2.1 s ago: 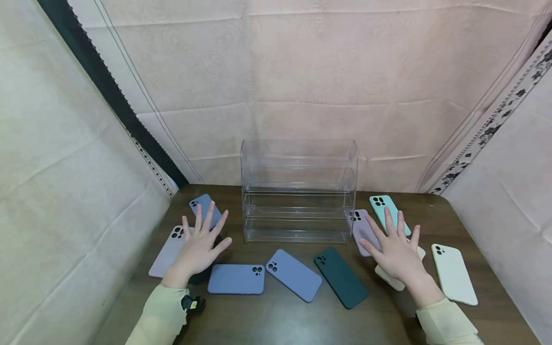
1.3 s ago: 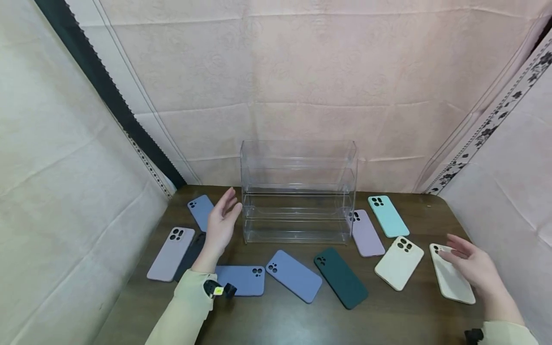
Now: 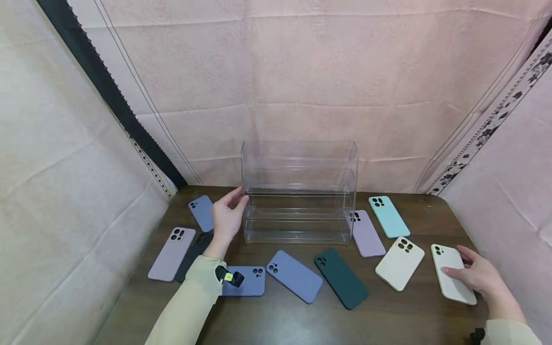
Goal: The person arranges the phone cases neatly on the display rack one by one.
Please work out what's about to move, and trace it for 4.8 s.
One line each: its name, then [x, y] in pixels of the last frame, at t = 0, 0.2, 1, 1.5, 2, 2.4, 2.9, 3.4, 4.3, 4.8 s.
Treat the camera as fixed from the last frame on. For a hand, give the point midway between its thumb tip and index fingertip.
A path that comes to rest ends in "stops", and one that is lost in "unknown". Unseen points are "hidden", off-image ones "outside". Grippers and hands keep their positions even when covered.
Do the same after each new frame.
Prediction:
white phone case with small camera cutout: [453, 274] [453, 274] [442, 242] [435, 217] [361, 166] [309, 151] [278, 144] [277, 131] [263, 137] [263, 137]

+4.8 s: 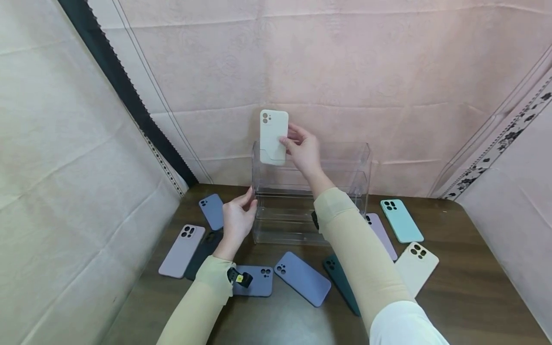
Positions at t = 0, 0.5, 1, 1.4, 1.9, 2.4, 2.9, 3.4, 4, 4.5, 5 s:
right hand: [281, 130] [282, 131] [284, 133] [291, 144] [307, 192] [353, 233] [409, 252] [424, 257] [423, 263] stops

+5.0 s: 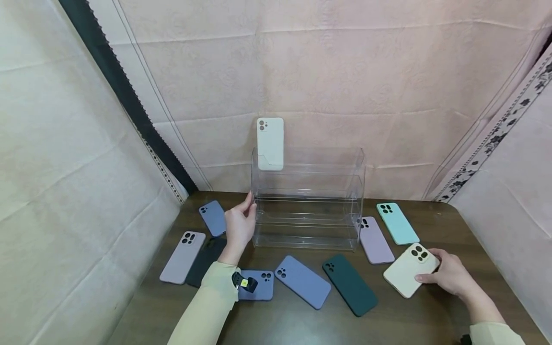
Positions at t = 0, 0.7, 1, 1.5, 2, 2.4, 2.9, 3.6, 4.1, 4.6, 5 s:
cream phone case with large camera cutout: [411, 270] [417, 270] [421, 266] [423, 259] [421, 234] [401, 221] [365, 206] [331, 180] [320, 160] [318, 146] [315, 142]
right hand: [420, 263] [431, 261] [438, 254] [440, 251] [438, 228] [416, 218] [381, 198] [344, 170] [334, 147] [331, 133] [327, 129]

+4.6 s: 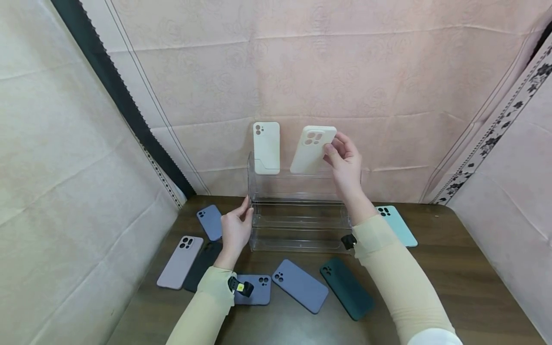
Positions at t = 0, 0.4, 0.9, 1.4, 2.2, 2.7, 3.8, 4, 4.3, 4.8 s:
cream phone case with large camera cutout: [312, 149] [309, 145] [306, 143] [299, 146] stops
right hand: [326, 137] [322, 133] [317, 129] [309, 132] [313, 130] [311, 130] [314, 139] [315, 144] [317, 159] [331, 194]

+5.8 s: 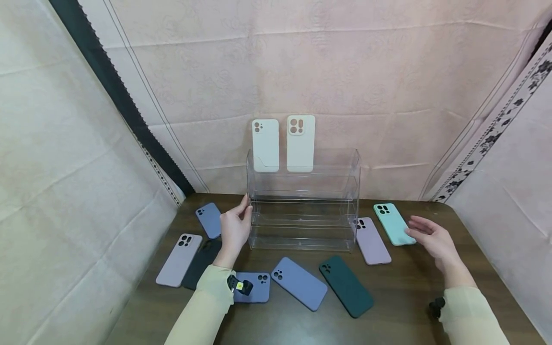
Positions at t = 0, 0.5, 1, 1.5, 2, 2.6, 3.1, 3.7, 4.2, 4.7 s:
turquoise phone case: [394, 224] [394, 224] [395, 224] [394, 224] [394, 224] [396, 225] [400, 229] [411, 235] [423, 220] [423, 178]
right hand: [405, 223] [402, 225] [400, 227] [399, 230] [400, 231] [407, 229] [412, 234] [422, 238] [425, 226] [426, 185]

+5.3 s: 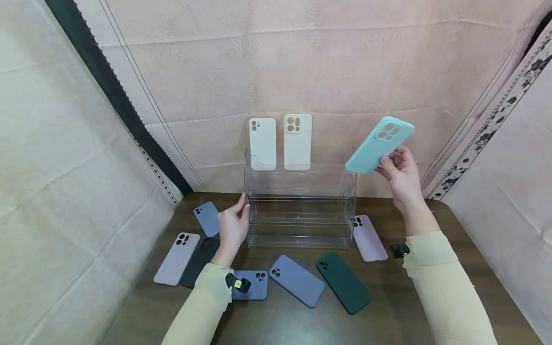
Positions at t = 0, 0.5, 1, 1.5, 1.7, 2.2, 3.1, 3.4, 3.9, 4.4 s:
turquoise phone case: [379, 146] [355, 132] [344, 127] [336, 139] stops
right hand: [382, 151] [360, 140] [351, 135] [345, 142] [343, 143] [345, 142] [351, 145] [357, 155] [365, 199] [368, 233]

